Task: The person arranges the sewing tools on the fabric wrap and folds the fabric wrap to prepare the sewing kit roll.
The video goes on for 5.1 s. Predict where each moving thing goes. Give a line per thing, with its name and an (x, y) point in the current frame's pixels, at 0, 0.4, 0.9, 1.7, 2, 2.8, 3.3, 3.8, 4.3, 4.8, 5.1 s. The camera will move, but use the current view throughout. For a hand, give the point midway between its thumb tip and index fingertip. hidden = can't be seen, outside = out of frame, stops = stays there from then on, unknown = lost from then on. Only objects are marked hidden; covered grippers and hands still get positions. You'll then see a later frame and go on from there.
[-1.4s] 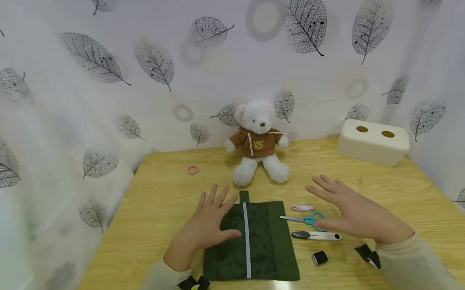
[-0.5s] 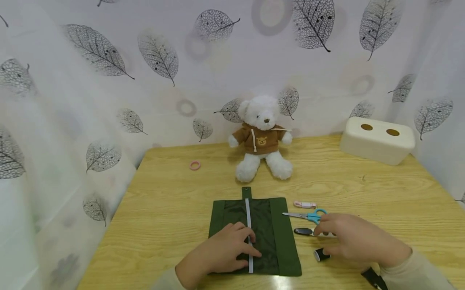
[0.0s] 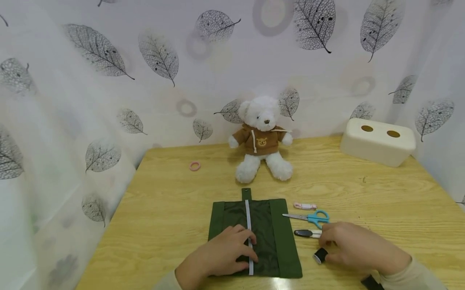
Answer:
black thread spool: (320, 255) (318, 256) (303, 254) (276, 255) (268, 257) (260, 259) (257, 260) (258, 260) (257, 261) stops
right hand: (322, 256) (321, 257) (310, 256) (279, 257) (270, 260) (261, 265) (258, 265) (258, 267) (257, 267) (255, 267) (253, 267)

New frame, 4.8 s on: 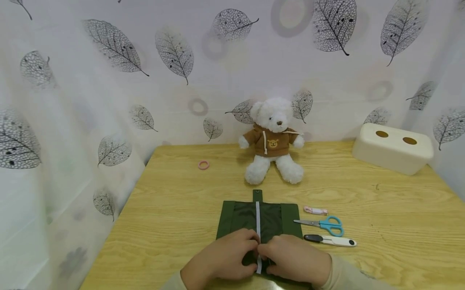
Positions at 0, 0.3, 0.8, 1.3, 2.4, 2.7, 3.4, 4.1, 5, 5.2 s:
white thread snips with black cap: (330, 240) (330, 240) (330, 240) (330, 240) (330, 240) (330, 240) (341, 236) (339, 236) (316, 243) (308, 245)
left hand: (257, 265) (257, 264) (258, 266) (261, 265) (262, 261) (266, 254) (266, 258) (268, 254) stops
right hand: (265, 269) (263, 270) (266, 270) (267, 270) (289, 251) (307, 242) (332, 239) (331, 242) (314, 250) (308, 251)

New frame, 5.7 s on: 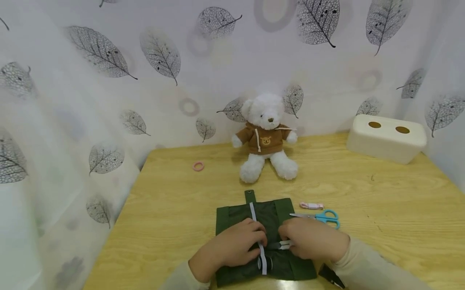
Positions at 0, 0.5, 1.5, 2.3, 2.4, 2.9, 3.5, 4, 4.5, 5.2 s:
white thread snips with black cap: (287, 244) (276, 245) (269, 245) stops
left hand: (263, 249) (262, 249) (261, 248) (260, 247) (260, 246) (259, 241) (256, 238) (255, 239) (256, 240) (259, 237)
right hand: (290, 248) (280, 251) (278, 251) (275, 247) (277, 243) (295, 229) (320, 226) (328, 224) stops

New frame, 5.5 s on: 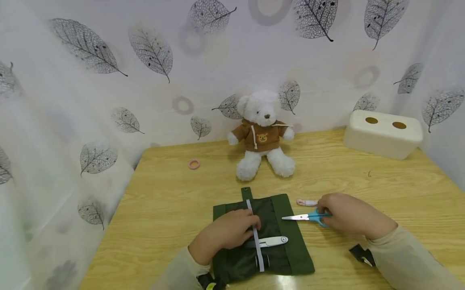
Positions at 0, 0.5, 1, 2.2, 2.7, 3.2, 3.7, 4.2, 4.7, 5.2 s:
blue-handled scissors: (309, 217) (298, 220) (286, 223) (274, 226) (270, 228) (264, 229) (259, 230) stops
left hand: (256, 235) (256, 234) (256, 233) (256, 232) (257, 233) (257, 232) (256, 231) (256, 231) (255, 229) (253, 224)
right hand: (322, 221) (309, 222) (300, 224) (288, 227) (285, 229) (280, 229) (274, 230) (272, 232) (272, 227) (299, 211)

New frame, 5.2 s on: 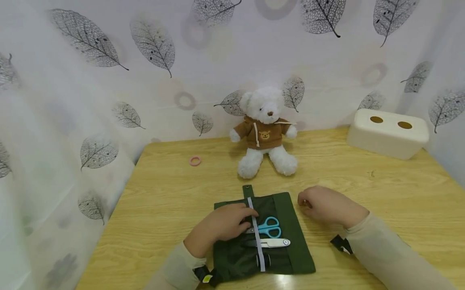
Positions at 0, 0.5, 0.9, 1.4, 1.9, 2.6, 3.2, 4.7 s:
folded pink-white measuring tape: (310, 201) (309, 201) (309, 200) (308, 201) (296, 201) (278, 211) (271, 212) (265, 216)
right hand: (302, 210) (312, 206) (314, 206) (313, 207) (301, 205) (285, 213) (279, 213) (270, 216)

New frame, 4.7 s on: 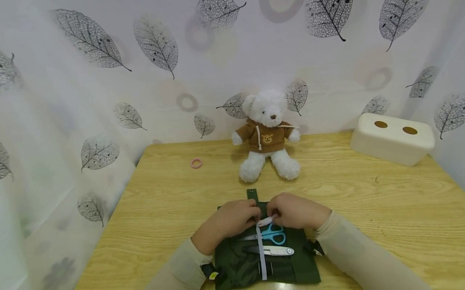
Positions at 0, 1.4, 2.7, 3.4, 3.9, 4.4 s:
left hand: (257, 224) (253, 228) (252, 228) (248, 222) (263, 257) (266, 275)
right hand: (272, 221) (273, 222) (267, 225) (271, 227) (282, 263) (280, 281)

